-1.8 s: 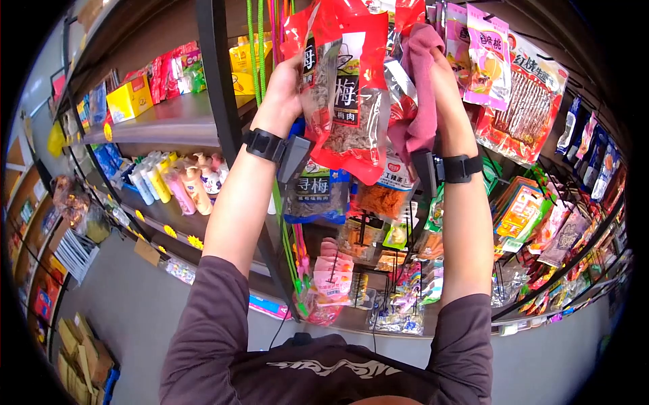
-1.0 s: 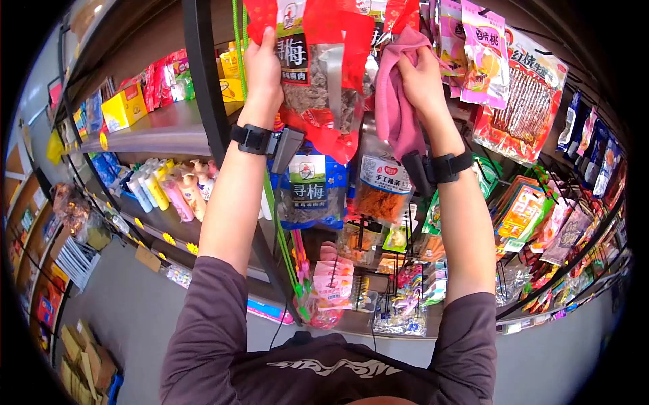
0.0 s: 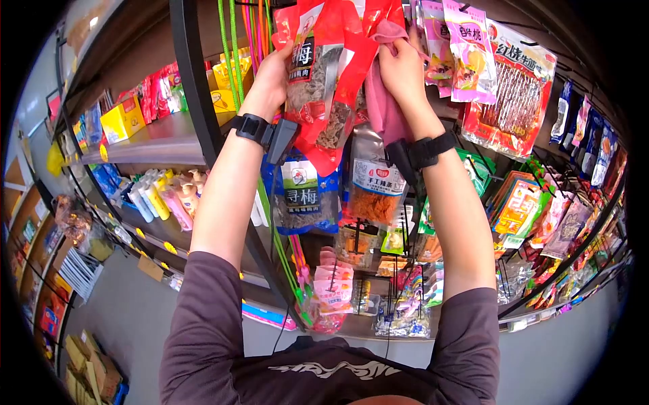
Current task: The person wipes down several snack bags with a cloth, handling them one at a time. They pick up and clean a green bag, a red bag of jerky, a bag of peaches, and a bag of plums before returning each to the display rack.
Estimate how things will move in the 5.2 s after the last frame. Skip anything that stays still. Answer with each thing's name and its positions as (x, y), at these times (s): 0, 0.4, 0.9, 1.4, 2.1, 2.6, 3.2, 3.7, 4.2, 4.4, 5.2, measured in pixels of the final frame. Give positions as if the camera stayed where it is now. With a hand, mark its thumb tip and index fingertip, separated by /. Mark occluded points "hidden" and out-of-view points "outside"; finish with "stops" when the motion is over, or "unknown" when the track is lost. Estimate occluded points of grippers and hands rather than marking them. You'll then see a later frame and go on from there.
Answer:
pink cloth: (383, 86) (383, 78) (387, 83) (385, 89) (387, 82) (388, 76) (390, 94) (393, 76) (397, 65) (362, 91) (345, 119)
bunch of red dried plum bags: (322, 81) (318, 81) (315, 80) (311, 76) (308, 80) (310, 80) (314, 75) (316, 78) (310, 75) (308, 78) (305, 80)
left hand: (289, 42)/(305, 40) (284, 41)/(301, 40) (282, 38)/(298, 39) (276, 30)/(282, 35) (281, 34)/(291, 38) (281, 33)/(294, 38) (283, 33)/(298, 35) (284, 33)/(296, 34) (266, 35)/(276, 37) (263, 34)/(275, 35) (259, 35)/(274, 34)
right hand: (385, 39)/(390, 32) (385, 38)/(392, 24) (374, 51)/(374, 42) (385, 47)/(390, 35) (394, 36)/(398, 31) (388, 26)/(394, 25) (391, 12)/(380, 15) (439, 19)/(420, 19) (439, 8)/(426, 6) (398, 16)/(383, 14) (317, 71)/(332, 60)

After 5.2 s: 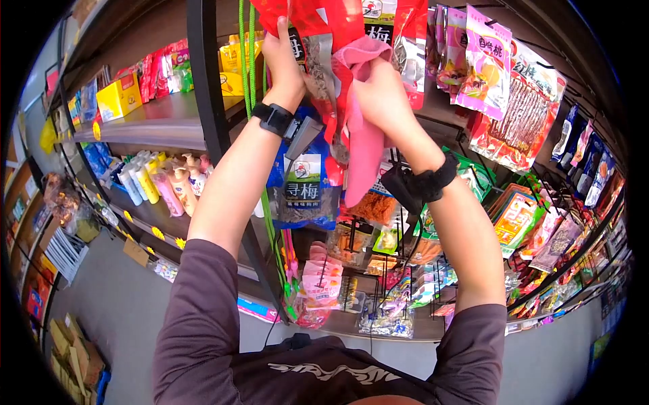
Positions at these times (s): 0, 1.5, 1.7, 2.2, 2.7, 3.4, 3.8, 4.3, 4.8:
pink cloth: (362, 116) (395, 99) (417, 95) (442, 117) (447, 198) (494, 129) (450, 130) (427, 110) (435, 46)
bunch of red dried plum bags: (322, 71) (346, 71) (357, 76) (359, 114) (392, 160) (390, 184) (367, 150) (373, 103) (371, 72)
left hand: (279, 19)/(294, 20) (295, 11)/(291, 1) (302, 12)/outside (303, 38)/(319, 32) (353, 105)/(360, 89) (359, 142)/(358, 139) (331, 120)/(339, 115) (320, 76)/(340, 80) (324, 47)/(337, 57)
right hand: (341, 64)/(355, 54) (403, 62)/(395, 58) (422, 58)/(413, 53) (447, 78)/(438, 62) (467, 107)/(460, 94) (481, 119)/(471, 112) (471, 96)/(455, 87) (410, 89)/(426, 64) (411, 52)/(425, 38)

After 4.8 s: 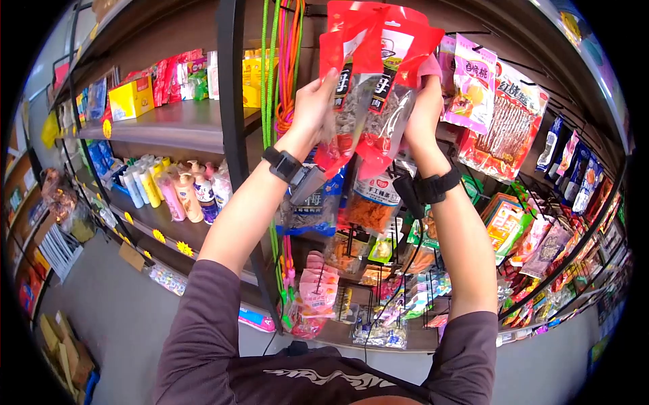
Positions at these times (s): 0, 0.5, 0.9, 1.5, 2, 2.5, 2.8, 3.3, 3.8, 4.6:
pink cloth: (428, 71) (431, 71) (408, 107) (413, 109) (407, 82) (409, 136) (416, 97) (404, 65) (399, 66) (406, 72)
bunch of red dried plum bags: (373, 93) (374, 88) (360, 87) (360, 70) (350, 72) (366, 82) (366, 71) (363, 67) (366, 69) (370, 82)
left hand: (335, 70)/(345, 79) (337, 65)/(346, 71) (326, 65)/(335, 68) (326, 47)/(331, 48) (322, 50)/(328, 52) (337, 40)/(332, 39) (341, 28)/(333, 29) (340, 32)/(333, 31) (347, 30)/(339, 25) (378, 72)/(361, 41)
right hand: (407, 76)/(420, 64) (404, 68)/(417, 62) (406, 77)/(413, 70) (421, 76)/(427, 64) (402, 72)/(404, 59) (397, 70)/(400, 59) (420, 78)/(420, 60) (399, 79)/(404, 59) (397, 73)/(396, 54) (402, 78)/(407, 64)

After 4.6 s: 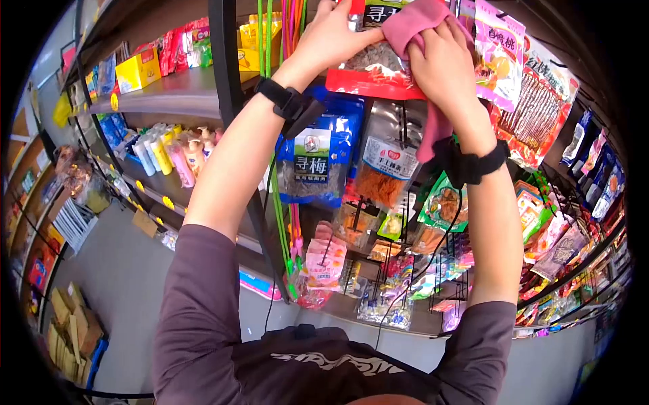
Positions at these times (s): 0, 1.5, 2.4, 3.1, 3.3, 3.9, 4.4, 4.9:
pink cloth: (418, 30) (413, 44) (397, 55) (478, 198) (461, 226) (454, 230) (393, 191) (414, 208)
bunch of red dried plum bags: (377, 40) (373, 27) (351, 57) hidden hidden hidden hidden hidden
clear bag of spicy strips: (387, 165) (387, 165) (387, 165) (387, 165) (387, 165) (388, 168) (388, 172) (382, 186)
left hand: (385, 29)/outside (337, 32)/(338, 20) (352, 58)/(339, 26) (361, 146)/(349, 123) (383, 177)/(360, 149) (377, 186)/(365, 181) (377, 189)/(377, 172) (365, 180)/(374, 169)
right hand: (413, 37)/(419, 22) (401, 50)/(410, 32) (387, 67)/(401, 47) (489, 197)/(503, 187) (472, 232)/(485, 221) (460, 230)/(468, 217) (384, 202)/(389, 189) (417, 197)/(420, 189)

